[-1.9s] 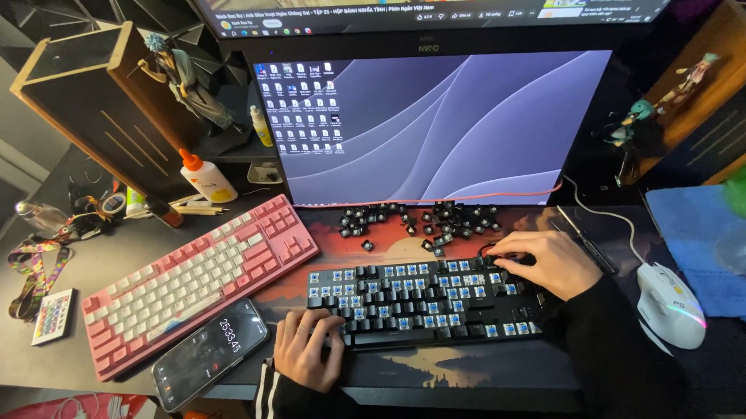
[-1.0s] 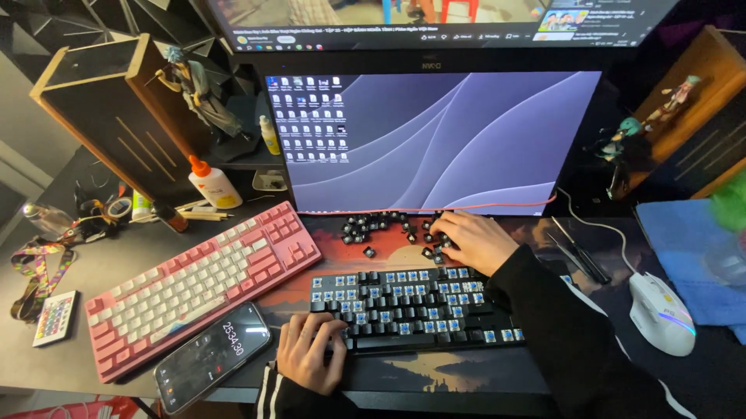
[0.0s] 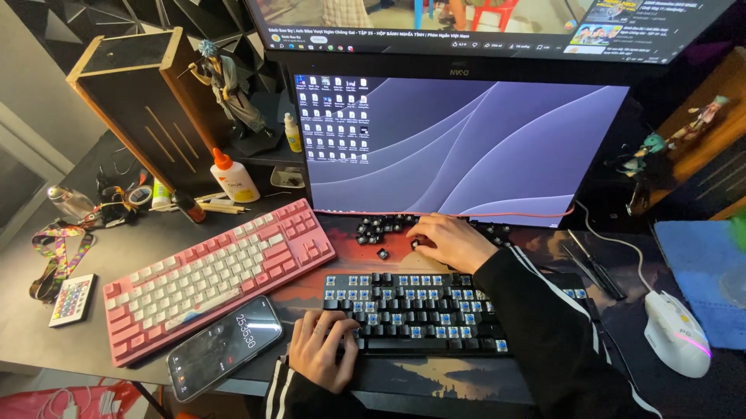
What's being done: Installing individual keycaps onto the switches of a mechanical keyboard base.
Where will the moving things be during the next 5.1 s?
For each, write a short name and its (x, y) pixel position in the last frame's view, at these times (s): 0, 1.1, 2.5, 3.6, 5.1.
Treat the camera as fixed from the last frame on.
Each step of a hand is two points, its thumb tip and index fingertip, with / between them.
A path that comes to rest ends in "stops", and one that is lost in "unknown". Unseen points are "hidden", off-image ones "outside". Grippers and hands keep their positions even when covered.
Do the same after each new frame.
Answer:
black keycap: (415, 243) (415, 246) (464, 277) (458, 278) (427, 276)
right hand: (418, 245)/(410, 237) (424, 248)/(406, 238) (469, 284)/(465, 274) (461, 285)/(471, 278) (429, 278)/(426, 273)

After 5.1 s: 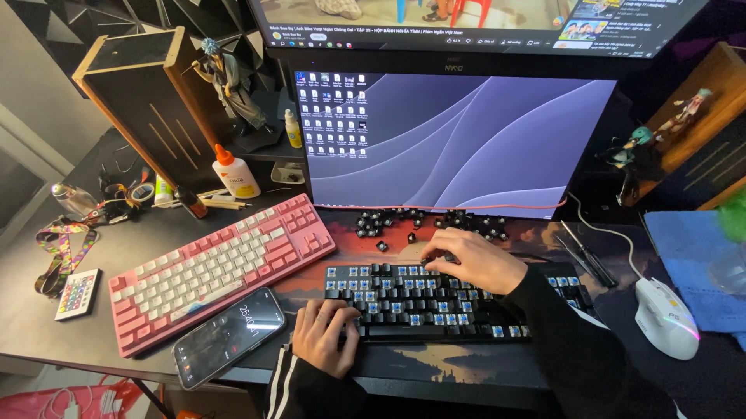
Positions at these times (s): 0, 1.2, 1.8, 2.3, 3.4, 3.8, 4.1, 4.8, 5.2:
black keycap: (425, 265) (419, 279) stops
right hand: (427, 267)/(424, 263) (415, 287)/(422, 282) (422, 279)/(420, 282) (418, 284)/(427, 280) (419, 286)/(428, 276) (417, 288)/(427, 264) (394, 221)/(427, 249) (386, 228)/(387, 215) (396, 224)/(390, 213)

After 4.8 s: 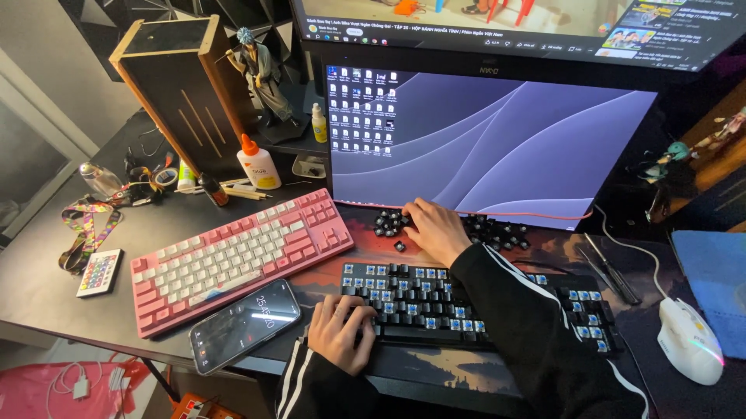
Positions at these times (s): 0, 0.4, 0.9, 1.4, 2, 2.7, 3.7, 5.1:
black keycap: (407, 216) (411, 219) (413, 221) (414, 225) (385, 292) stops
left hand: (368, 317)/(370, 313) (367, 317)/(370, 313) (367, 318)/(371, 313) (368, 316)/(371, 312) (371, 316)/(375, 295) (378, 316)/(384, 288) (372, 323)/(385, 290) (372, 316)/(371, 292)
right hand: (406, 227)/(407, 215) (415, 224)/(410, 213) (412, 225)/(412, 218) (421, 227)/(414, 219) (386, 299)/(393, 287) (389, 297)/(392, 285) (397, 229)/(397, 223) (425, 253)/(422, 233)

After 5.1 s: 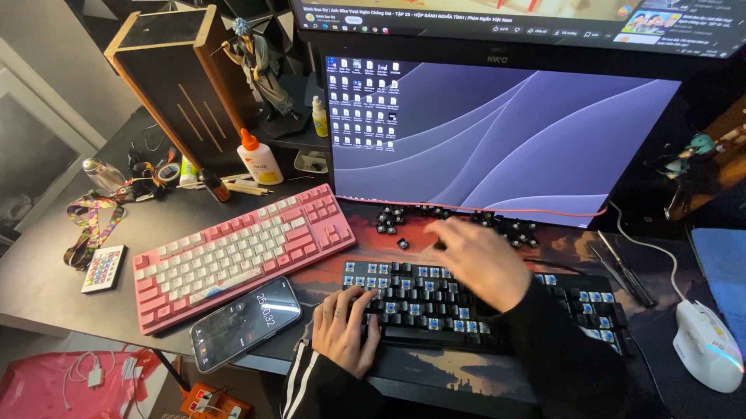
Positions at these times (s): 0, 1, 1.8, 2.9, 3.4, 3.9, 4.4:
black keycap: hidden (465, 258) (456, 270) (434, 236) (438, 249) (490, 277) (552, 346)
right hand: (429, 253)/(427, 232) (467, 268)/(471, 262) (457, 280)/(463, 269) (438, 243)/(429, 234) (444, 254)/(426, 247) (497, 293)/(481, 269) (552, 355)/(547, 334)

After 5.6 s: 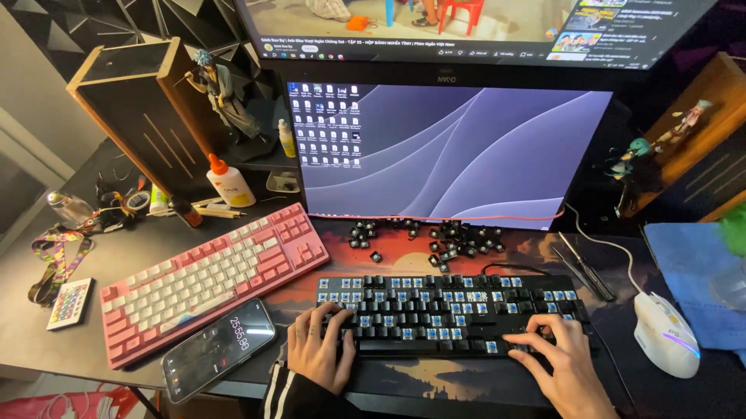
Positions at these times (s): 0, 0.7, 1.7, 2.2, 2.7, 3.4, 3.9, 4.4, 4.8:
black keycap: hidden hidden (483, 241) (472, 242) (484, 248) (536, 265) (536, 297) (553, 305) (569, 289)
right hand: (513, 354)/(505, 336) (520, 304)/(508, 288) (488, 248)/(481, 243) (473, 253)/(467, 246) (486, 261)/(485, 245) (537, 271)/(527, 260) (540, 308)/(526, 285) (561, 315)/(555, 298) (570, 291)/(564, 279)

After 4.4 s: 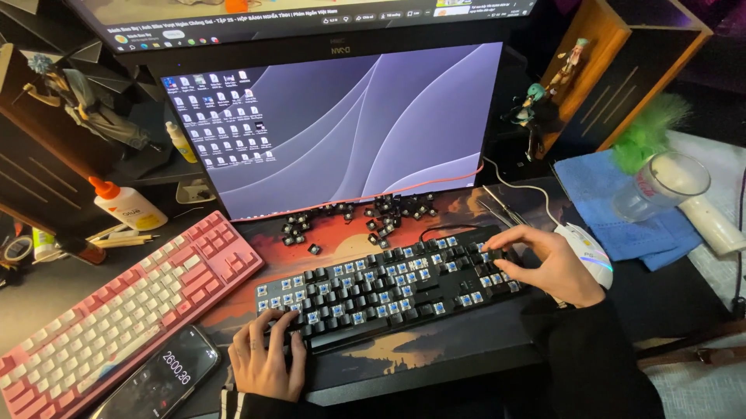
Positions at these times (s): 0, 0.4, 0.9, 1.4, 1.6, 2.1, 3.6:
black keycap: (488, 254) (501, 236) (520, 240) (513, 232) (512, 235) (500, 234) (493, 238)
right hand: (497, 261)/(489, 247) (502, 237)/(495, 228) (531, 249)/(511, 235) (522, 233)/(507, 229) (515, 245)/(503, 232) (499, 242)/(498, 235) (493, 251)/(489, 238)

